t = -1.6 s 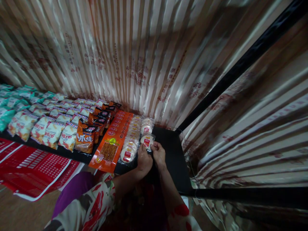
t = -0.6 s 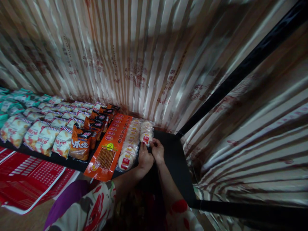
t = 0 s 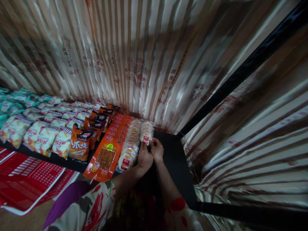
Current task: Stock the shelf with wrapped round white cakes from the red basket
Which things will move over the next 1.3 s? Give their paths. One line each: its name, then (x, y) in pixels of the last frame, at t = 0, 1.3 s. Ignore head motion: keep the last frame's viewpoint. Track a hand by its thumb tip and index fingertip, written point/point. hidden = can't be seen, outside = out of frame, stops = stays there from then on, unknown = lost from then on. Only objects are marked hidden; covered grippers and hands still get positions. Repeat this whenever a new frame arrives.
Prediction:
left hand: (148, 154)/(145, 142) (149, 164)/(149, 157)
right hand: (151, 141)/(151, 140) (152, 155)/(150, 153)

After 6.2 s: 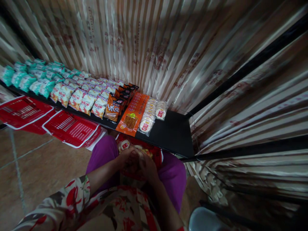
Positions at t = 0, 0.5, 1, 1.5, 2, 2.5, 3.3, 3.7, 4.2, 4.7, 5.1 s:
wrapped round white cake with red label: (138, 153) (143, 154) (144, 151) (145, 151) (148, 149) (153, 147) (152, 148) (151, 151) (154, 151) (159, 145) (161, 141)
right hand: (141, 160)/(140, 151) (146, 155)/(144, 152) (149, 153)/(147, 148) (150, 153)/(149, 148) (154, 151)/(152, 147) (157, 149)/(157, 144) (152, 155)/(151, 147) (153, 154)/(152, 147) (159, 152)/(157, 148) (164, 146)/(161, 143) (165, 144)/(164, 142)

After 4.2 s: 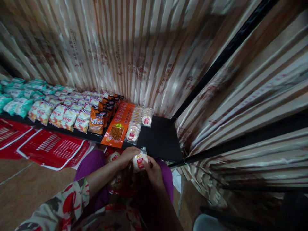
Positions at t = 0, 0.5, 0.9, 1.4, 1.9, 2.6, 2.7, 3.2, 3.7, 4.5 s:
wrapped round white cake with red label: (140, 161) (145, 153) (147, 149) (149, 144) (150, 136) (148, 128) (147, 128) (147, 126) stops
left hand: (140, 154)/(140, 153) (139, 153)/(139, 152) (140, 148)/(141, 146) (143, 147)/(144, 142) (147, 145)/(148, 136) (148, 140)/(147, 131) (148, 139)/(147, 130) (148, 137)/(147, 128) (148, 136)/(147, 127) (149, 138)/(149, 130)
right hand: (144, 161)/(143, 157) (149, 154)/(147, 151) (150, 151)/(150, 150) (153, 145)/(153, 145) (154, 138)/(154, 137) (152, 129)/(151, 129) (151, 128)/(151, 129) (151, 126)/(151, 126) (151, 125)/(151, 125) (152, 128)/(153, 126)

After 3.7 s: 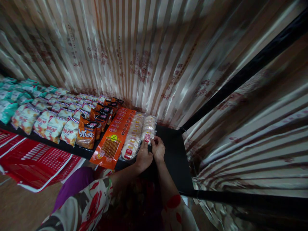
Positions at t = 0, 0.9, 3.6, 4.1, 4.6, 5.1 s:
wrapped round white cake with red label: hidden hidden (117, 198) (119, 201) (116, 201) (115, 219)
left hand: (149, 154)/(147, 141) (149, 157)/(150, 145) (108, 204)/(112, 194) (112, 209)/(115, 202) (109, 198)/(111, 201) (112, 210)/(112, 212)

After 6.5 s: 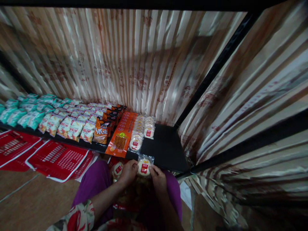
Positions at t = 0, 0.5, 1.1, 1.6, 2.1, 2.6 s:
wrapped round white cake with red label: (144, 167) (148, 161) (152, 151) (151, 147) (150, 141) (149, 139)
left hand: (136, 167)/(138, 168) (141, 160)/(142, 160) (145, 156)/(147, 151) (146, 157)/(148, 149) (149, 155)/(151, 147) (150, 153)/(151, 145)
right hand: (149, 167)/(149, 165) (153, 161)/(153, 159) (157, 153)/(156, 152) (156, 149)/(155, 149) (155, 142)/(154, 142) (154, 139)/(153, 139)

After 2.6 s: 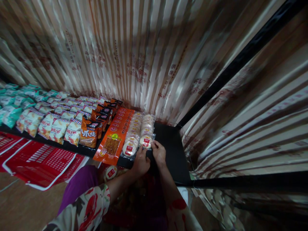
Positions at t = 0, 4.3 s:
right hand: (152, 142)/(151, 141) (116, 200)/(110, 198)

